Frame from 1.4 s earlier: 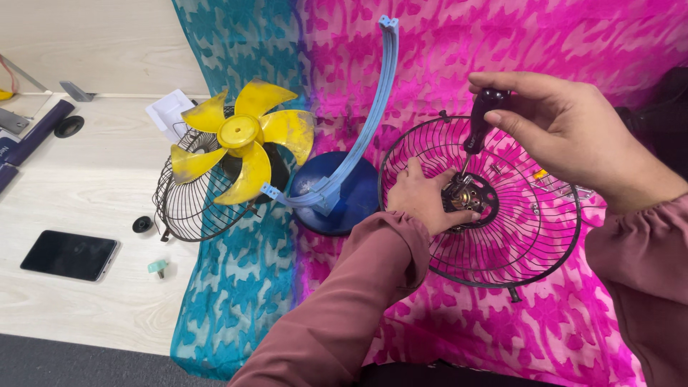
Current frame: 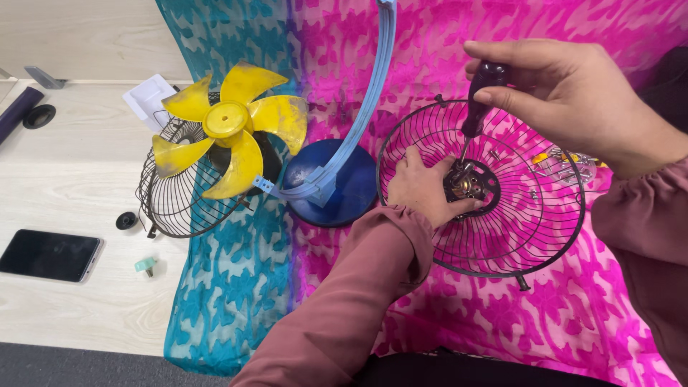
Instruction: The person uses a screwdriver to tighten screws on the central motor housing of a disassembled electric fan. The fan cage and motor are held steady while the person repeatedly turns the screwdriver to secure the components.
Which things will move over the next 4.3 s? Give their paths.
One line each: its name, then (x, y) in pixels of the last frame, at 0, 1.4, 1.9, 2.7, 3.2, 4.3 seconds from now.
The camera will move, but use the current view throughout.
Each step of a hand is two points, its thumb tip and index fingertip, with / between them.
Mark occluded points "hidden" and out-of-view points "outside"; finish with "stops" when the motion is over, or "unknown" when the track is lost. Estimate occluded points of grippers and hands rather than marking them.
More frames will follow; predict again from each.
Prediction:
dark-handled screwdriver: (475, 116) (495, 109) (482, 108) (483, 118) (487, 113) (473, 121)
right hand: (488, 98)/(472, 51) (507, 77)/(520, 29) (490, 68)/(488, 26) (486, 86)/(489, 41) (492, 91)/(488, 41) (489, 106)/(468, 56)

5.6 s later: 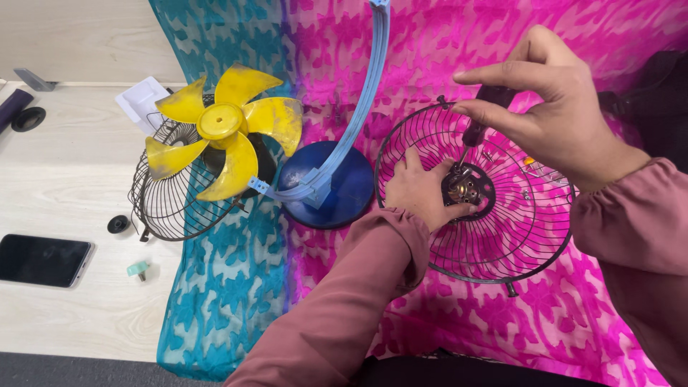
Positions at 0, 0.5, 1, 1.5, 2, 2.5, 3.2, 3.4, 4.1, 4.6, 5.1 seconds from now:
dark-handled screwdriver: (476, 130) (474, 128) (477, 118) (480, 118) (486, 116) (477, 124) (497, 120) (504, 123) (492, 127) (503, 114) (499, 122)
left hand: (473, 215)/(450, 163) (475, 216)/(449, 164) (475, 215)/(449, 162) (477, 216)/(450, 164) (477, 214)/(450, 161) (478, 215)/(450, 163) (465, 215)/(453, 162) (462, 217)/(458, 164) (486, 214)/(454, 163) stops
right hand: (467, 111)/(462, 67) (479, 108)/(482, 73) (495, 92)/(480, 49) (498, 101)/(480, 55) (502, 80)/(494, 40) (489, 107)/(470, 58) (513, 93)/(499, 70) (525, 95)/(522, 81) (502, 115)/(480, 62) (511, 99)/(514, 29) (500, 104)/(504, 49)

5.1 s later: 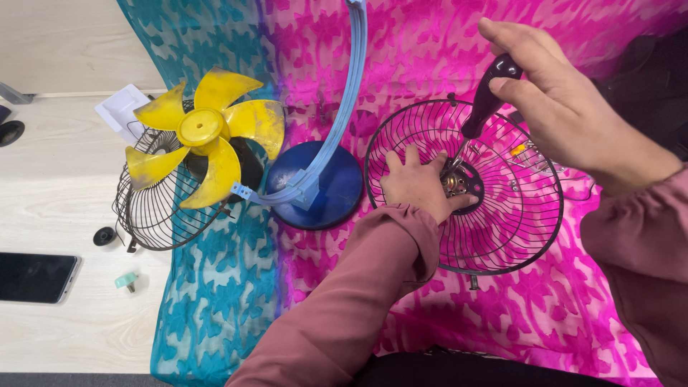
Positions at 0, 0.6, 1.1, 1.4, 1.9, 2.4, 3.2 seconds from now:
dark-handled screwdriver: (478, 116) (476, 118) (480, 118) (488, 113) (518, 101) (582, 110) (602, 220)
left hand: (476, 208)/(441, 159) (474, 208)/(440, 156) (473, 208)/(439, 156) (472, 206)/(438, 155) (473, 210)/(437, 156) (469, 207)/(437, 154) (400, 180)/(353, 135)
right hand: (478, 98)/(480, 42) (483, 96)/(472, 44) (498, 103)/(490, 54) (483, 96)/(495, 39) (536, 69)/(566, 46) (618, 47)/(637, 29) (548, 172)/(550, 167)

